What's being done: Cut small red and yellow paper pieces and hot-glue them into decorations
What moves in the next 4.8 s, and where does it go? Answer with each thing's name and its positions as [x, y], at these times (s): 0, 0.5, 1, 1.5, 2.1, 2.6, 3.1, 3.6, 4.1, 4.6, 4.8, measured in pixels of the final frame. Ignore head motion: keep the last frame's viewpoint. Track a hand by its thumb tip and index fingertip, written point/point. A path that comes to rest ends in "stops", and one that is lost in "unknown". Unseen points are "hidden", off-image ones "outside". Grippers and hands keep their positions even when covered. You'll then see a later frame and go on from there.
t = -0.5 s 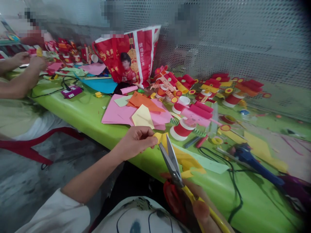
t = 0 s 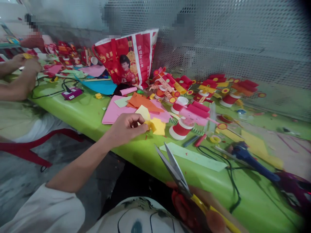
yellow and red handled scissors: [184, 181] [188, 181] [187, 176] [184, 169] [184, 166] [183, 162] [185, 165] [184, 165] [183, 167] [179, 160] [176, 153]
small round yellow paper cutout: [150, 126] [148, 137] [155, 133] [163, 135] [165, 135] [168, 134] [167, 136] [164, 133] [163, 132] [161, 128] [157, 125]
left hand: [150, 126]/[144, 132] [149, 130]/[144, 136] [156, 136]/[152, 140] [162, 136]/[160, 140] [166, 136]/[162, 141] [171, 135]/[165, 140] [169, 137]/[163, 139] [165, 134]/[161, 135] [164, 133]/[160, 132] [162, 128]/[158, 129] [158, 125]/[154, 127]

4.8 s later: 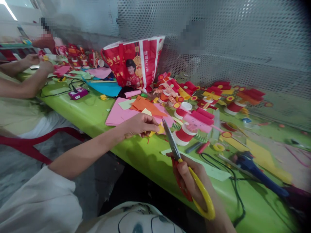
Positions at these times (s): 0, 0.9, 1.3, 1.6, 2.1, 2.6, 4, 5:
yellow and red handled scissors: [179, 159] [184, 167] [183, 179] [169, 159] [165, 146] stops
small round yellow paper cutout: [160, 129] [155, 126] [148, 119] [147, 136] [163, 147] [178, 161] [182, 162] [181, 163]
left hand: [162, 130]/[158, 131] [159, 126]/[153, 128] [149, 120]/[147, 121] [146, 136]/[145, 138] [161, 147]/[161, 148] [172, 162]/[173, 165] [185, 162]/[178, 164] [180, 164]/[175, 166]
right hand: [178, 160]/[167, 157] [176, 172]/[181, 163] [189, 190]/[185, 173] [175, 168]/[172, 155] [170, 155]/[166, 149] [182, 163]/[179, 162] [186, 159]/[181, 165] [185, 164]/[180, 168]

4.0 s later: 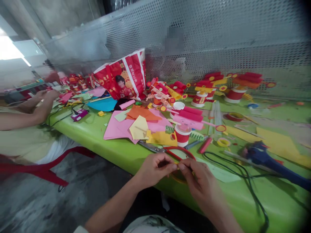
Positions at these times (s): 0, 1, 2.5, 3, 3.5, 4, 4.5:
small round yellow paper cutout: [177, 166] [178, 167] [179, 161] [188, 163] stops
left hand: [179, 166]/[175, 168] [177, 168]/[174, 171] [132, 124]/[132, 125] [125, 108]/[123, 107] [129, 107]/[126, 105] stops
right hand: [180, 162]/[178, 169] [182, 167]/[178, 173] [183, 159]/[183, 162] [193, 163]/[192, 163] stops

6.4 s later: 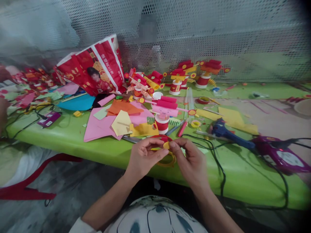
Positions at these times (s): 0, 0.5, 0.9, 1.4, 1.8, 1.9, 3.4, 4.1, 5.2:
yellow and red handled scissors: [147, 142] [147, 142] [147, 142] [147, 142] [147, 142] [147, 142] [147, 142] [147, 142] [186, 164]
small round yellow paper cutout: [166, 146] [162, 150] [155, 151] [159, 148] hidden hidden hidden hidden hidden
small red paper piece: [163, 140] [164, 146] [163, 145] [165, 147] [166, 148] [167, 148] [173, 150] [137, 141] [139, 143]
left hand: [169, 150]/[164, 144] [162, 150]/[158, 153] [156, 147]/[151, 147] [160, 146]/[154, 148] [164, 156]/[163, 158] [164, 157]/[164, 159] [168, 156]/[169, 150] [139, 143]/[137, 142] [138, 142]/[137, 144]
right hand: [171, 142]/[170, 146] [168, 147]/[165, 142] [167, 146]/[166, 150] [167, 147]/[166, 150] [170, 149]/[169, 149] [170, 150]/[169, 148] [175, 149]/[172, 148] [173, 154]/[169, 151] [199, 193]/[191, 162]

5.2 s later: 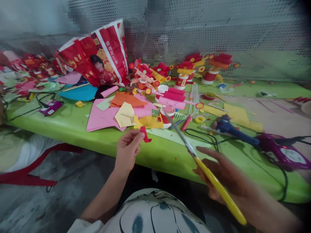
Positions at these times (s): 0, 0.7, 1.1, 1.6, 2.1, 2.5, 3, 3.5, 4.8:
yellow and red handled scissors: [193, 155] [197, 186] [194, 178] [191, 177] [189, 175] [189, 175] [188, 176] [188, 177] [209, 156]
small red paper piece: [145, 134] [163, 147] [172, 152] [171, 148] [169, 147] [169, 147] [167, 146] [163, 146] [170, 149]
left hand: [144, 133]/[142, 135] [164, 147]/[161, 152] [171, 154]/[167, 158] [170, 152]/[164, 155] [168, 150]/[161, 154] [171, 149]/[165, 152] [169, 148]/[162, 151] [165, 146]/[160, 148] [163, 152]/[158, 144]
right hand: [204, 182]/[195, 154] [206, 207]/[181, 174] [201, 197]/[173, 167] [199, 198]/[171, 167] [196, 195]/[171, 167] [196, 196]/[172, 167] unknown

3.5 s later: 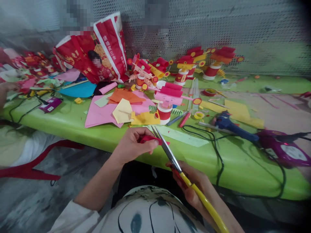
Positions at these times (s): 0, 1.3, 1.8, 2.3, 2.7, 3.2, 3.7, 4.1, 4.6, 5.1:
yellow and red handled scissors: [180, 172] [199, 146] [189, 161] [179, 174] [174, 168] stops
small red paper piece: [158, 141] [164, 144] [155, 134] [156, 134] [155, 134] [156, 137] [155, 135] [155, 135] [153, 136] [152, 136]
left hand: [160, 142]/[155, 144] [157, 147]/[153, 140] [157, 139]/[154, 143] [158, 140]/[153, 143] [157, 139]/[153, 141] [161, 144]/[156, 141] [156, 137]/[152, 139] [155, 137]/[150, 140] [154, 138]/[149, 140] [153, 136]/[149, 138]
right hand: [189, 195]/[168, 167] [171, 149]/[179, 139] [184, 174]/[173, 154] [184, 191]/[167, 169] [180, 180]/[162, 167] [179, 178]/[163, 164] [177, 176]/[162, 165] [178, 177]/[162, 165] [180, 180]/[163, 170] [179, 180]/[163, 169]

